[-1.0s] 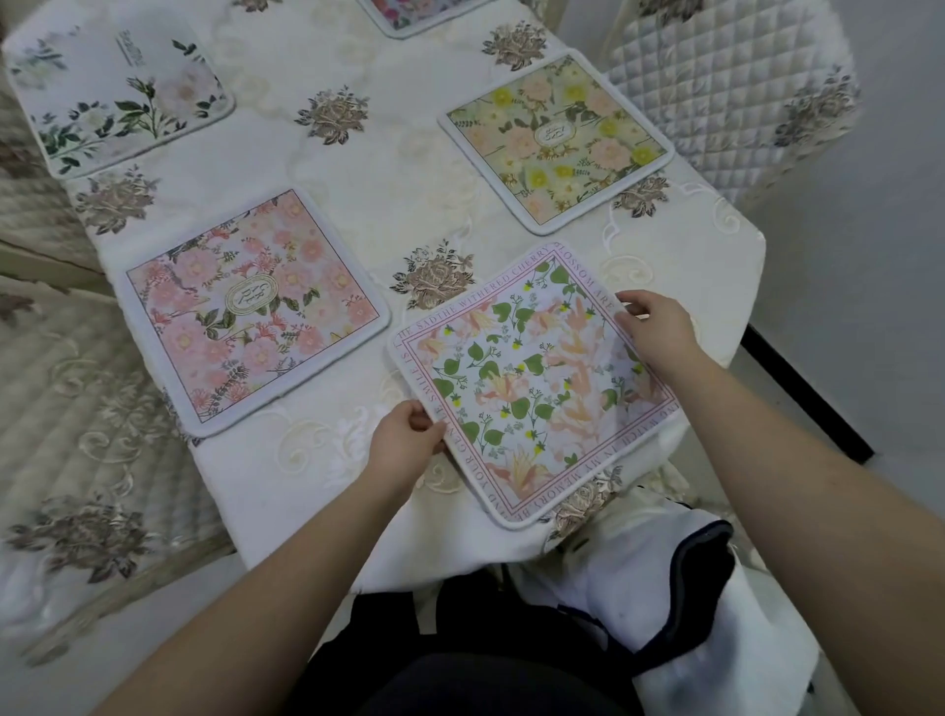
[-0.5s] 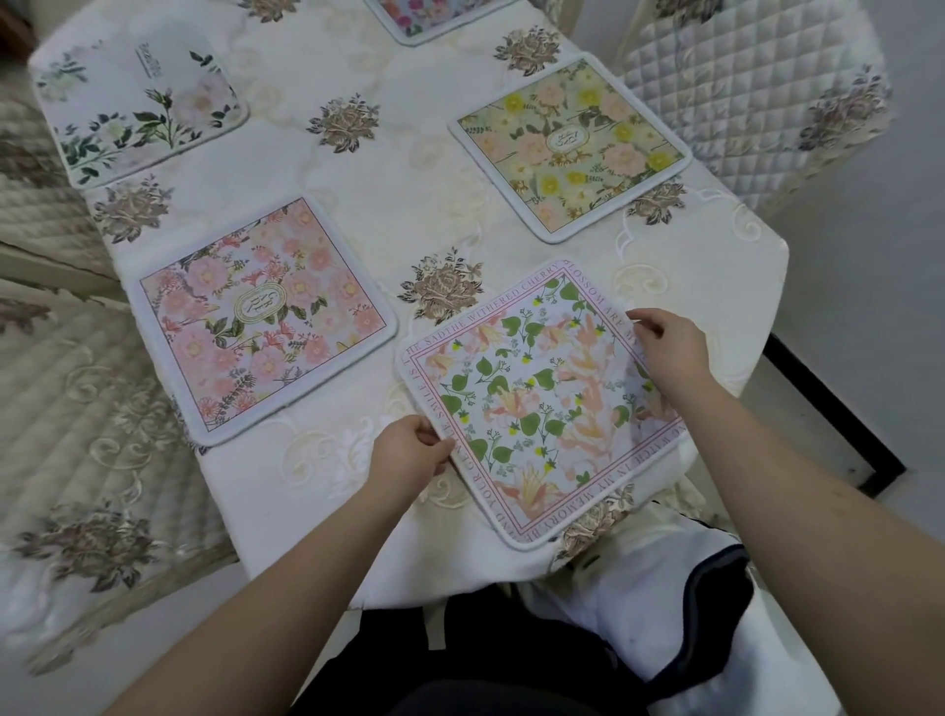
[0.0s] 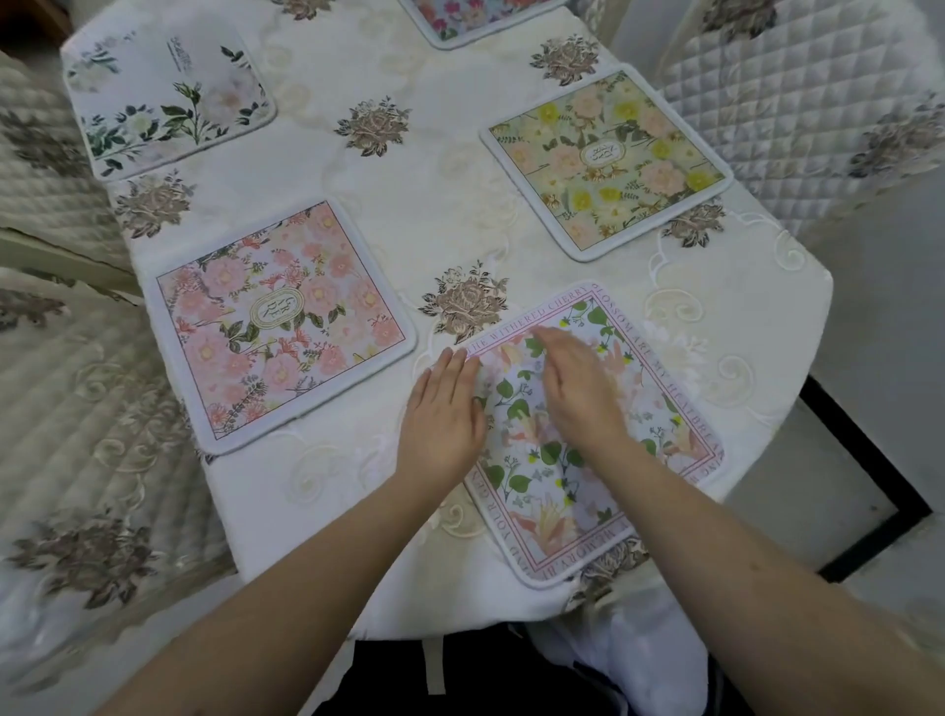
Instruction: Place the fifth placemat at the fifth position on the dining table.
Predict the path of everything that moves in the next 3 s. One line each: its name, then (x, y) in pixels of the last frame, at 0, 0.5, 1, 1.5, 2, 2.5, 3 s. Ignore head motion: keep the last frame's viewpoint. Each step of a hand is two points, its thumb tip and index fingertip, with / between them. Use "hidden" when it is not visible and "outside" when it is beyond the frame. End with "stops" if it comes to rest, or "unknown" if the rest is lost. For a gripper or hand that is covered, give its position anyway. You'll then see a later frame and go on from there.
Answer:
left hand: (471, 402)/(467, 361) (490, 407)/(475, 358) (442, 404)/(424, 356) (514, 418)/(511, 370) (476, 375)/(467, 324) (501, 406)/(516, 364) (452, 387)/(463, 341)
right hand: (548, 357)/(536, 331) (507, 364)/(507, 326) (593, 336)/(610, 303) (583, 420)/(591, 380) (677, 434)/(709, 408) (531, 455)/(567, 422) (582, 508)/(622, 483)

